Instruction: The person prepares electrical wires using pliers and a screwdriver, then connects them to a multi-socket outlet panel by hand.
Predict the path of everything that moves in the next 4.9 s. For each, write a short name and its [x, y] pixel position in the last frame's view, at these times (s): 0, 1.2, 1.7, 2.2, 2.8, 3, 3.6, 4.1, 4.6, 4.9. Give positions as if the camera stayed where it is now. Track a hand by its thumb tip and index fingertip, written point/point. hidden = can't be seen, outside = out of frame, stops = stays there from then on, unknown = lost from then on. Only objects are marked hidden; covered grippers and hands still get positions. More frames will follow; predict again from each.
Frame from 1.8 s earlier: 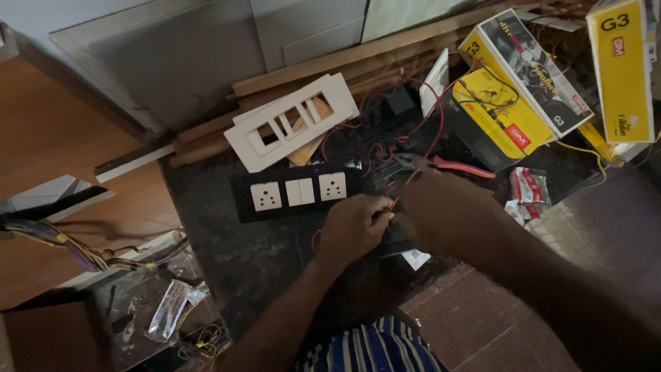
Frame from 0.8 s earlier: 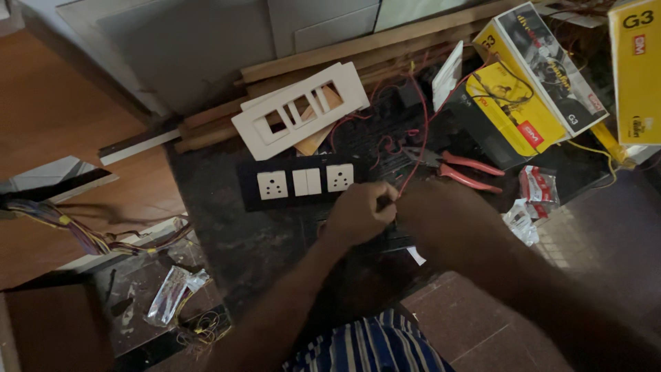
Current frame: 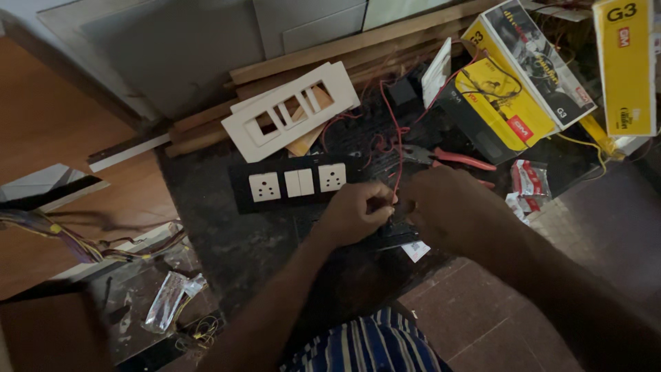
long red wire: [400, 145] [398, 146] [394, 145] [394, 143] [392, 141] [391, 141] [384, 144] [375, 137] stops
left hand: [391, 210]/[393, 200] [392, 215]/[395, 194] [390, 215]/[394, 193] [390, 216]/[393, 196] [390, 216]/[390, 202] [389, 216]/[392, 200] [389, 218]/[392, 197] [377, 202]/[376, 184] [395, 220]/[379, 181] [394, 216]/[380, 186]
right hand: [412, 220]/[406, 212] [412, 220]/[410, 201] [417, 229]/[426, 218] [435, 218]/[426, 209] [416, 228]/[407, 212] [424, 239]/[422, 234] [433, 229]/[425, 223] [425, 199]/[421, 194] [442, 208]/[428, 200] [414, 209]/[417, 201]

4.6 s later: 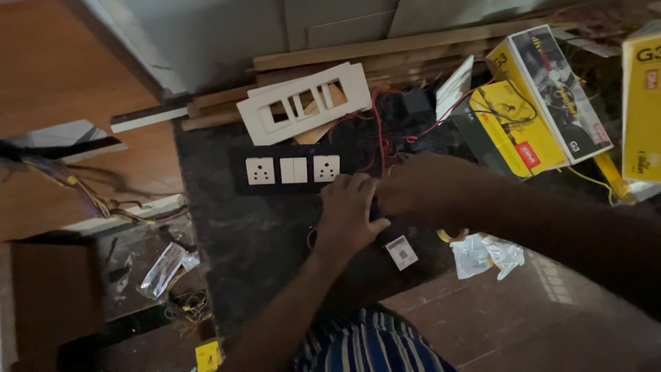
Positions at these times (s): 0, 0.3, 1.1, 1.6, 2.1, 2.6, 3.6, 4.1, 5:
long red wire: [381, 139] [380, 140] [376, 143] [366, 144] [364, 142] [361, 143] [367, 142] [374, 139] [386, 141]
left hand: [387, 225]/[376, 185] [386, 222]/[377, 191] [385, 198]/[374, 191] [384, 191]/[376, 188] [384, 195]/[371, 186] [383, 194]/[369, 189] [376, 193]/[370, 181] [378, 191]/[373, 182] [383, 191]/[379, 185]
right hand: [431, 218]/[419, 209] [404, 216]/[408, 209] [410, 220]/[421, 206] [412, 219]/[422, 205] [419, 209]/[437, 206] [417, 203]/[434, 200] [427, 212]/[419, 199] [431, 212]/[421, 198] [409, 204]/[421, 200]

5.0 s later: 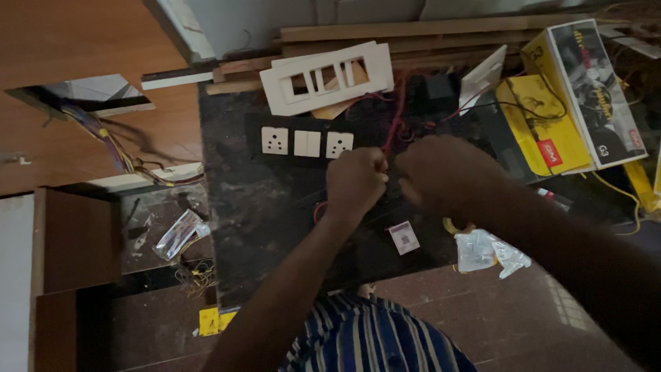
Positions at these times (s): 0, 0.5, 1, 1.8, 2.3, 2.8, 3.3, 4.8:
long red wire: [395, 124] [371, 118] [367, 120] [373, 120] [368, 121] [373, 123] stops
left hand: [386, 175]/[382, 168] [378, 177]/[374, 164] [380, 172]/[375, 154] [378, 176]/[375, 159] [381, 179]/[372, 156] [381, 179]/[375, 158] [382, 180]/[374, 162] [379, 178]/[373, 164]
right hand: [406, 187]/[420, 185] [417, 200]/[407, 184] [414, 197]/[416, 189] [414, 193]/[417, 187] [411, 189]/[417, 183] [408, 184]/[409, 177] [415, 190]/[416, 183] [399, 186]/[393, 168]

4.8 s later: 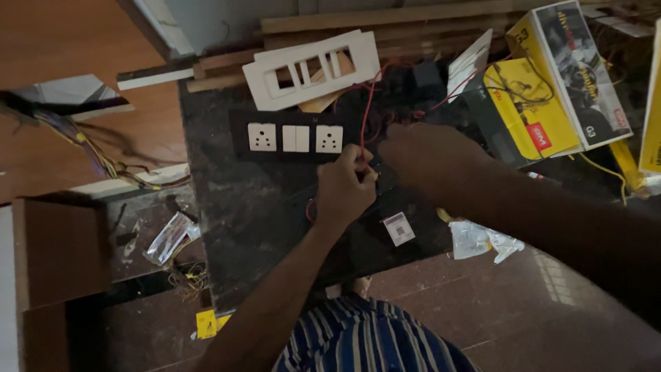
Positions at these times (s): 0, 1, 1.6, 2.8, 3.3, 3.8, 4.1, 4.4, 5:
yellow screwdriver: hidden hidden [392, 183] hidden hidden hidden [392, 182] [414, 174] [428, 174]
black socket panel with wired terminals: [355, 193] [355, 193] [355, 193] [354, 197] [357, 198] [357, 198] [358, 197] [358, 199] [369, 197]
left hand: [374, 172]/[366, 157] [370, 174]/[362, 160] [370, 175]/[361, 160] [380, 194]/[364, 161] [382, 193]/[362, 155] [382, 193]/[362, 157] [383, 192]/[365, 156] [382, 195]/[363, 159] [384, 198]/[371, 154]
right hand: [396, 179]/[389, 161] [390, 183]/[388, 164] [398, 193]/[416, 178] [401, 206]/[407, 200] [394, 192]/[384, 181] [397, 189]/[411, 181] [411, 198]/[417, 192] [428, 198]/[442, 189] [411, 179]/[415, 167]

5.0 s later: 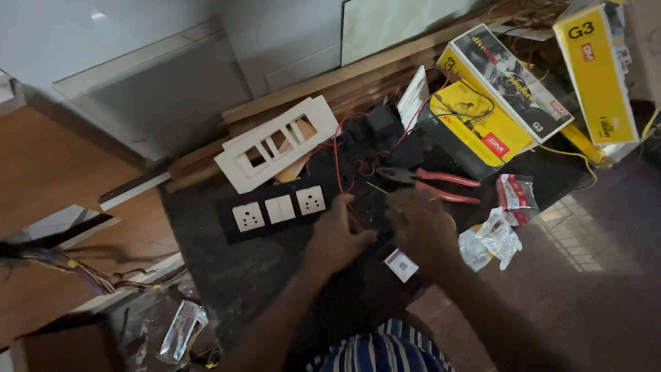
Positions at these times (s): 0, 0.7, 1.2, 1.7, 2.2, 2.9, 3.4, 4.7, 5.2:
red-handled pliers: [426, 182] [426, 182] [417, 181] [416, 183] [440, 216] [424, 211] [422, 212] [431, 220] [429, 219]
long red wire: [338, 167] [326, 169] [313, 176] [314, 174] [358, 168] [389, 155] [392, 152] [366, 155] [364, 159]
left hand: [373, 238]/[350, 199] [334, 217]/[336, 213] [339, 217]/[338, 213] [321, 200]/[298, 185] [370, 196]/[379, 188] [391, 204]/[392, 206] [388, 195]/[390, 197] [404, 205]/[402, 198] [399, 202]/[402, 201]
right hand: [393, 214]/[393, 202] [371, 214]/[376, 209] [407, 190]/[412, 179] [434, 204]/[445, 185] [435, 234]/[432, 241] [431, 232]/[436, 236] [424, 232]/[423, 236] [431, 242]/[431, 248] [428, 235]/[434, 243]

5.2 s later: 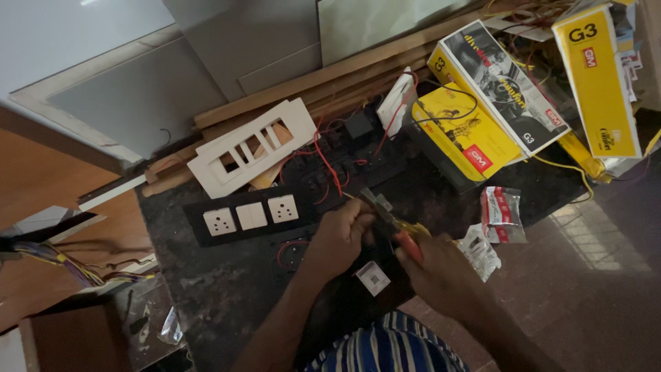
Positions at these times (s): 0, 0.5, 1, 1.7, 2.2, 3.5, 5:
red-handled pliers: [401, 235] [399, 223] [397, 225] [407, 219] [423, 209] [413, 202] [413, 202]
yellow screwdriver: [395, 220] [395, 220] [395, 220] [395, 220] [395, 220] [369, 242] [387, 226]
left hand: [370, 216]/[374, 215] [387, 221]/[358, 228] [375, 207]/[365, 214] [302, 184]/[308, 165] [338, 212]/[346, 207] [348, 227]/[352, 226] [349, 229]/[350, 226]
right hand: [400, 250]/[409, 257] [404, 246]/[412, 242] [393, 235]/[390, 243] [402, 229]/[392, 225] [412, 228]/[418, 229] [369, 236]/[362, 222] [365, 226]/[362, 242]

